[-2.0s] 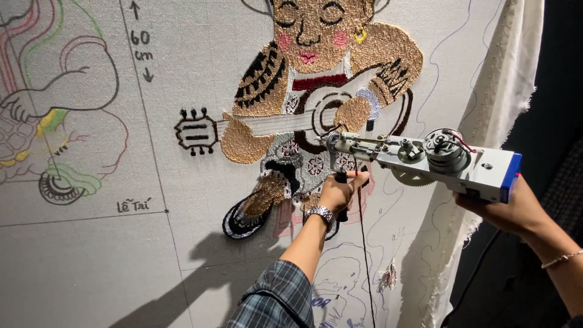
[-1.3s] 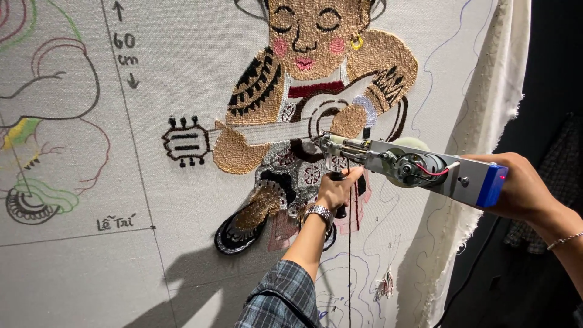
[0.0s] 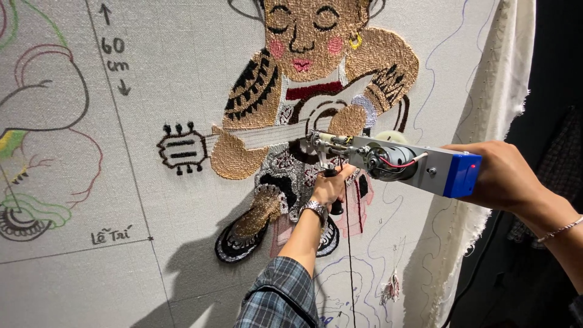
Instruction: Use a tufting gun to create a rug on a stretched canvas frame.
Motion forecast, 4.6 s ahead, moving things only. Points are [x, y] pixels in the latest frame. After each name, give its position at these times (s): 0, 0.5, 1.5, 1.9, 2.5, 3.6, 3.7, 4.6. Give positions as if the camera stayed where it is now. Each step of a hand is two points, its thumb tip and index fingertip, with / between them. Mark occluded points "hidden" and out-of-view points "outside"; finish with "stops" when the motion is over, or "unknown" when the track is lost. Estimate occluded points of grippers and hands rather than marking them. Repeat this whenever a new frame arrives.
silver and blue tufting gun: [398, 161] [383, 158] [381, 159] [381, 159] [378, 161] stops
left hand: [354, 167]/[351, 166] [345, 162]/[339, 174] [344, 162]/[337, 176] [343, 164]/[342, 163] [340, 165]/[333, 179] [341, 163]/[333, 190] [341, 162]/[332, 188] [334, 171]/[332, 183]
right hand: [435, 183]/[436, 153] [422, 178]/[414, 147] [417, 178]/[413, 153] [418, 177]/[412, 152] [415, 179]/[408, 154] [416, 177]/[404, 144] [417, 177]/[405, 146] [411, 175]/[399, 147]

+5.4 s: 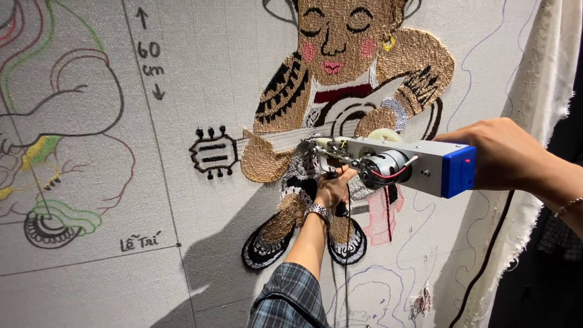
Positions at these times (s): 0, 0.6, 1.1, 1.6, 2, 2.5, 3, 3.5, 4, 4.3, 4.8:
silver and blue tufting gun: [394, 162] [390, 160] [386, 160] [384, 160] [382, 160] [380, 160] [377, 160] [373, 162] [371, 160] [367, 161] [363, 163]
left hand: [354, 172]/[352, 166] [352, 175]/[354, 177] [348, 170]/[349, 172] [348, 179]/[345, 186] [344, 168]/[343, 173] [341, 176]/[341, 182] [338, 173]/[334, 167] [335, 170]/[332, 166] [335, 174]/[332, 166] [332, 168]/[331, 174] [328, 170]/[326, 175]
right hand: [444, 174]/[428, 144] [444, 175]/[428, 145] [440, 172]/[423, 142] [438, 173]/[421, 143] [437, 174]/[421, 144] [433, 174]/[418, 147] [428, 174]/[413, 145] [423, 175]/[411, 147] [421, 176]/[410, 150] [417, 174]/[403, 146] [411, 179]/[400, 150]

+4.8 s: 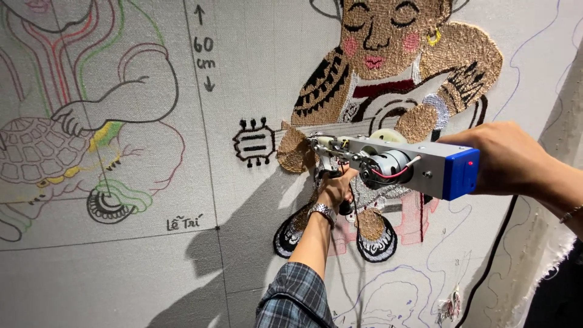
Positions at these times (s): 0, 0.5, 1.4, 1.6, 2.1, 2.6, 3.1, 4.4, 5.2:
silver and blue tufting gun: [394, 163] [395, 167] [463, 183] [489, 199] [493, 227] [404, 219] [335, 235] [331, 245] [334, 253]
left hand: [357, 169]/[354, 173] [353, 173]/[348, 167] [384, 181]/[373, 205] [409, 195]/[395, 216] [418, 223]/[411, 229] [342, 240]/[349, 242] [285, 258]/[290, 258] [283, 262]/[285, 264] [286, 269]/[288, 272]
right hand: [448, 181]/[436, 151] [448, 184]/[433, 150] [538, 217]/[535, 196] [545, 249]/[553, 241] [515, 276]/[507, 260] [476, 233]/[438, 231] [378, 155]/[386, 147] [380, 141]/[382, 140] [378, 151]/[381, 153]

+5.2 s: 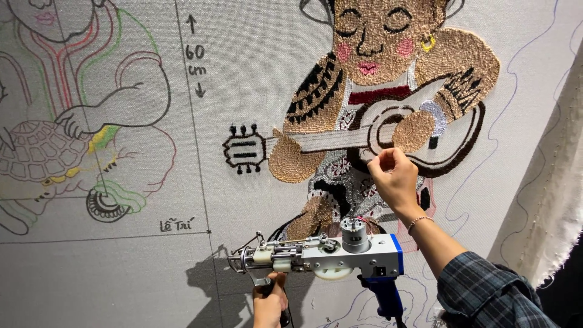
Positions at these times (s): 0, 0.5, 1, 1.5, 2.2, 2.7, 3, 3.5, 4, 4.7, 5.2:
silver and blue tufting gun: [332, 259] [332, 259] [329, 261] [330, 254] [402, 270] [435, 262] [449, 256] [469, 249] [470, 223] [506, 157] [503, 152]
left hand: [283, 274]/[285, 277] [284, 276]/[284, 279] [284, 277]/[285, 282] [288, 273]/[289, 275] [335, 288]/[337, 287] [367, 299]/[361, 286] [367, 283]/[361, 267] [378, 278]/[383, 280] [393, 248]/[391, 244] [431, 175]/[425, 185] [427, 166]/[421, 180]
right hand: [374, 157]/[378, 158] [371, 151]/[374, 155] [372, 148]/[374, 149] [393, 202]/[375, 222] [461, 304]/[434, 313] [504, 299]/[462, 306] [515, 291]/[469, 298] [542, 288]/[489, 294] [535, 259]/[501, 270] [554, 208]/[562, 177] [554, 202]/[569, 182]

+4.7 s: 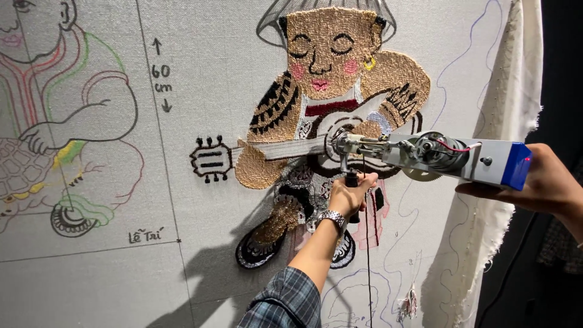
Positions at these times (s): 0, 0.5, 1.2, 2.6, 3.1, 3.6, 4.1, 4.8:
silver and blue tufting gun: [432, 156] [430, 152] [422, 149] [392, 144] [389, 145] [388, 146] [386, 147] [382, 149]
left hand: [378, 174]/[375, 184] [375, 167]/[372, 180] [372, 163]/[349, 176] [353, 154]/[354, 153] [352, 155]/[351, 153] [349, 155]/[350, 154] [346, 155]/[345, 151] [342, 158]/[341, 154]
right hand: [466, 194]/[470, 170] [468, 190]/[478, 173] [458, 186]/[462, 160] [436, 165]/[424, 131] [431, 163]/[423, 132] [429, 163]/[416, 133] [428, 163]/[416, 134] [421, 167]/[409, 138]

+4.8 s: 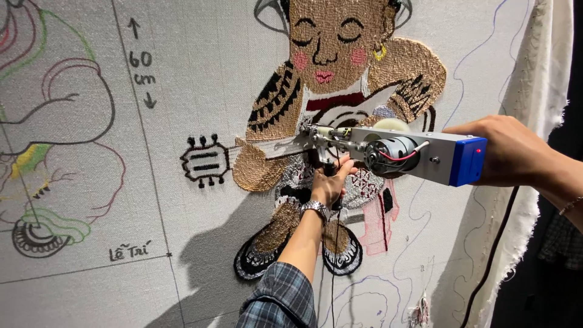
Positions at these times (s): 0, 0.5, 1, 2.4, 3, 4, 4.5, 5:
silver and blue tufting gun: [399, 152] [396, 152] [390, 156] [381, 153] [377, 153] [369, 154] [365, 156] [365, 155]
left hand: [350, 162]/[348, 158] [350, 162]/[350, 165] [346, 163]/[342, 156] [338, 164]/[339, 163] [335, 164]/[332, 156] [325, 173]/[332, 163] [326, 165]/[324, 158] [325, 167]/[325, 164]
right hand: [451, 174]/[434, 139] [448, 175]/[431, 140] [442, 173]/[426, 141] [432, 173]/[417, 139] [430, 172]/[412, 139] [421, 171]/[402, 139] [419, 172]/[402, 140] [416, 174]/[399, 141]

